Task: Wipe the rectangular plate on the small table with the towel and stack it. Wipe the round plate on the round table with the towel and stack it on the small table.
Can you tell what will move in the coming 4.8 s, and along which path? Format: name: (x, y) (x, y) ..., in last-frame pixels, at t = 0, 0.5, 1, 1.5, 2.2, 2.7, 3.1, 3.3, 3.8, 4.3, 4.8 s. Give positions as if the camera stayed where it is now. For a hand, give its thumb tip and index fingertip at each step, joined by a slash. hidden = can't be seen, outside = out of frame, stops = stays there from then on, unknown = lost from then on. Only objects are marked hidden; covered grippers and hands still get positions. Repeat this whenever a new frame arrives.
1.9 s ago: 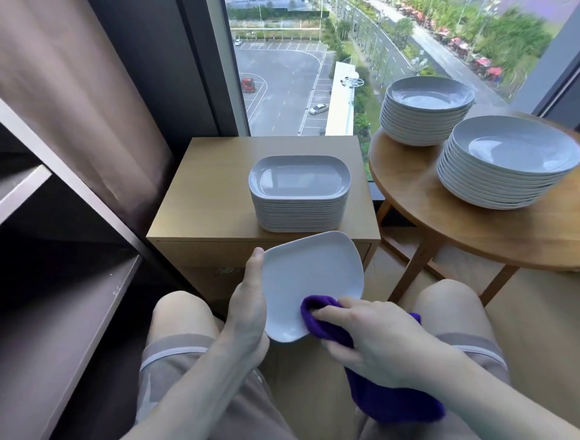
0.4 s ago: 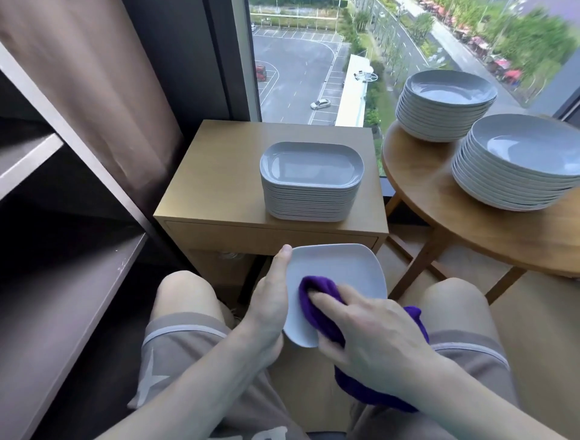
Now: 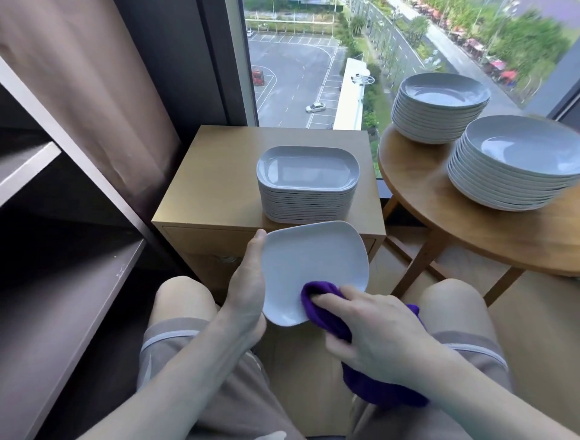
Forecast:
purple towel: (367, 381) (385, 321) (399, 293) (391, 262) (394, 267) (388, 264) (387, 245) (392, 225) (396, 209) (418, 197) (533, 229)
white rectangular plate: (313, 270) (313, 259) (315, 182) (306, 163) (316, 163) (305, 168) (304, 157) (303, 142) (296, 112) stops
stack of white rectangular plates: (307, 191) (307, 191) (307, 191) (307, 191) (307, 191) (306, 195) (305, 183) (302, 167) (296, 137) stops
left hand: (264, 230)/(296, 242) (292, 253)/(296, 238) (280, 188)/(289, 174) (281, 164)/(256, 142) (324, 202)/(318, 188) (336, 214)/(288, 206) (335, 201)/(288, 191) (337, 183)/(295, 180) (319, 155)/(301, 146) (349, 166)/(349, 167) (487, 153)/(475, 162)
right hand: (324, 333)/(313, 301) (367, 265)/(365, 236) (393, 236)/(393, 207) (385, 209)/(382, 180) (389, 213)/(392, 189) (384, 214)/(384, 190) (387, 196)/(387, 176) (391, 178)/(395, 159) (392, 169)/(412, 147) (425, 148)/(440, 132) outside

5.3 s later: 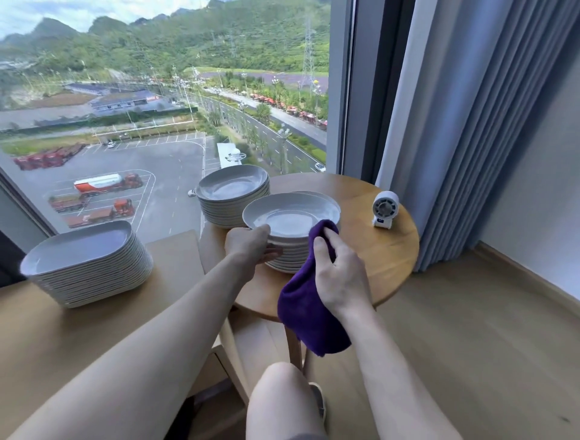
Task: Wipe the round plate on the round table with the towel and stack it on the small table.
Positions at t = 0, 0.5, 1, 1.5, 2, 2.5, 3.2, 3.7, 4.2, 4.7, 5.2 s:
purple towel: (306, 299) (297, 298) (271, 305) outside outside outside outside outside outside outside outside
white round plate: (291, 215) (267, 224) (227, 235) (66, 367) outside outside outside outside outside outside outside
left hand: (266, 234)/(269, 237) (249, 244)/(249, 240) (215, 267)/(216, 246) (66, 415)/(91, 363) outside/(55, 434) outside/(78, 429) outside/(46, 432) outside outside outside outside/(71, 439)
right hand: (321, 236)/(319, 227) (310, 234)/(309, 225) (272, 241)/(274, 228) (115, 410)/(110, 345) outside outside/(40, 436) outside outside/(137, 410) outside (148, 429)/(153, 398) outside

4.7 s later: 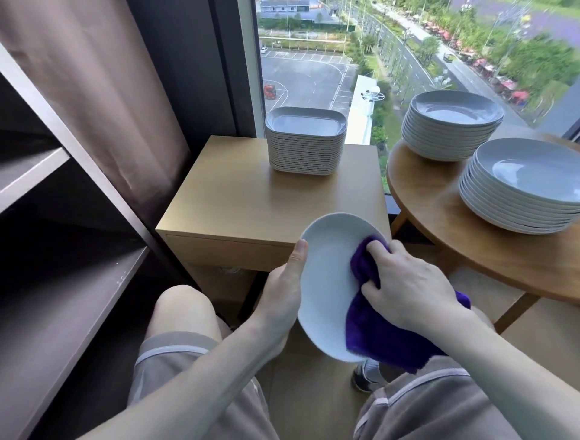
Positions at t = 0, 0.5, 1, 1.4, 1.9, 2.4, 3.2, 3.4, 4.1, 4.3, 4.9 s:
purple towel: (372, 327) (321, 364) (365, 332) (314, 377) (350, 341) (326, 363) (362, 306) (363, 308) (385, 283) (394, 275) (516, 261)
white round plate: (344, 286) (357, 275) (332, 273) (351, 286) (335, 289) (350, 294) (304, 252) (299, 236) (299, 218) (302, 212) (307, 202)
left hand: (303, 238)/(334, 256) (306, 231)/(334, 252) (290, 227)/(320, 247) (310, 239)/(331, 271) (300, 239)/(322, 267) (319, 247)/(337, 285) (273, 246)/(293, 242) (272, 249)/(284, 238) (278, 245)/(280, 244) (296, 240)/(291, 238) (437, 200)/(444, 204)
right hand: (365, 277)/(372, 258) (305, 306)/(300, 281) (358, 280)/(365, 271) (304, 330)/(301, 307) (341, 291)/(345, 275) (319, 321)/(314, 291) (364, 268)/(364, 241) (363, 268)/(364, 240) (390, 245)/(395, 219) (400, 239)/(407, 214) (551, 231)/(565, 203)

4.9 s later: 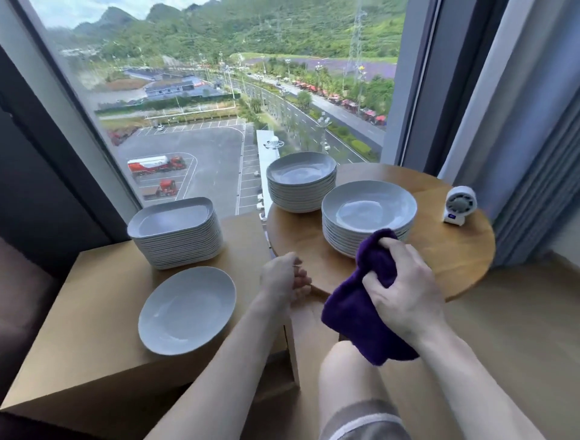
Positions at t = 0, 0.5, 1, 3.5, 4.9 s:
purple towel: (358, 307) (381, 287) (380, 287) (228, 421) (223, 420)
white round plate: (369, 207) (368, 205) (369, 205) (183, 384) (210, 429)
left hand: (298, 262)/(302, 265) (352, 224)/(350, 234) (354, 228)/(359, 235) (156, 405)/(182, 375) (144, 412)/(207, 381)
right hand: (370, 272)/(371, 245) (394, 257)/(402, 233) (396, 255)/(403, 230) (211, 431)/(219, 365) (218, 420)/(215, 352)

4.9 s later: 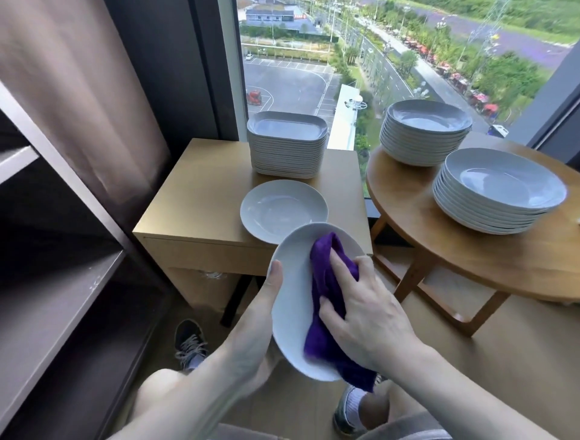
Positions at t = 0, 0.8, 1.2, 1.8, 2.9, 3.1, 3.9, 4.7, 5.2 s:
purple towel: (324, 299) (320, 322) (332, 356) (337, 312) (317, 334) (336, 339) (320, 366) (344, 318) (359, 302)
white round plate: (317, 299) (324, 322) (292, 290) (317, 322) (318, 334) (311, 324) (328, 323) (285, 276) (286, 232)
left hand: (276, 262)/(316, 265) (288, 261)/(325, 269) (253, 239)/(293, 242) (286, 255)/(321, 263) (295, 262)/(326, 281) (281, 255)/(314, 271) (282, 263)/(315, 277) (252, 282)/(272, 268) (250, 251)/(256, 227)
right hand: (320, 298)/(330, 245) (323, 303)/(316, 262) (318, 322)/(317, 297) (338, 293)/(336, 256) (317, 308)/(318, 266) (329, 302)/(337, 275) (305, 324)/(301, 284) (341, 283)/(344, 248) (359, 265)/(362, 229)

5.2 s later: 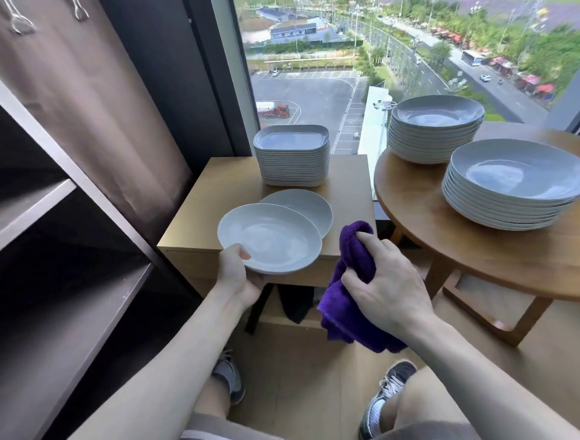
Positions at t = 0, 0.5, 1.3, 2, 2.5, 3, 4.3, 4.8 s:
purple towel: (349, 304) (351, 295) (355, 294) (421, 261) (460, 259) (453, 241) (318, 336) (332, 342)
white round plate: (269, 238) (286, 219) (290, 219) (290, 209) stops
white round plate: (518, 170) (518, 170) (518, 170) (518, 170) (520, 168) (513, 165) (283, 282) (287, 300)
left hand: (250, 258)/(258, 235) (268, 235)/(274, 222) (270, 243)/(255, 228) (385, 204)/(394, 201) (493, 189)/(484, 193) (464, 170)/(470, 169) (232, 258)/(258, 248) (238, 261)/(271, 259)
right hand: (346, 267)/(352, 232) (350, 258)/(356, 230) (356, 258)/(360, 229) (438, 223)/(452, 202) (483, 218)/(503, 203) (468, 213)/(488, 189) (308, 303)/(320, 263) (323, 312)/(323, 273)

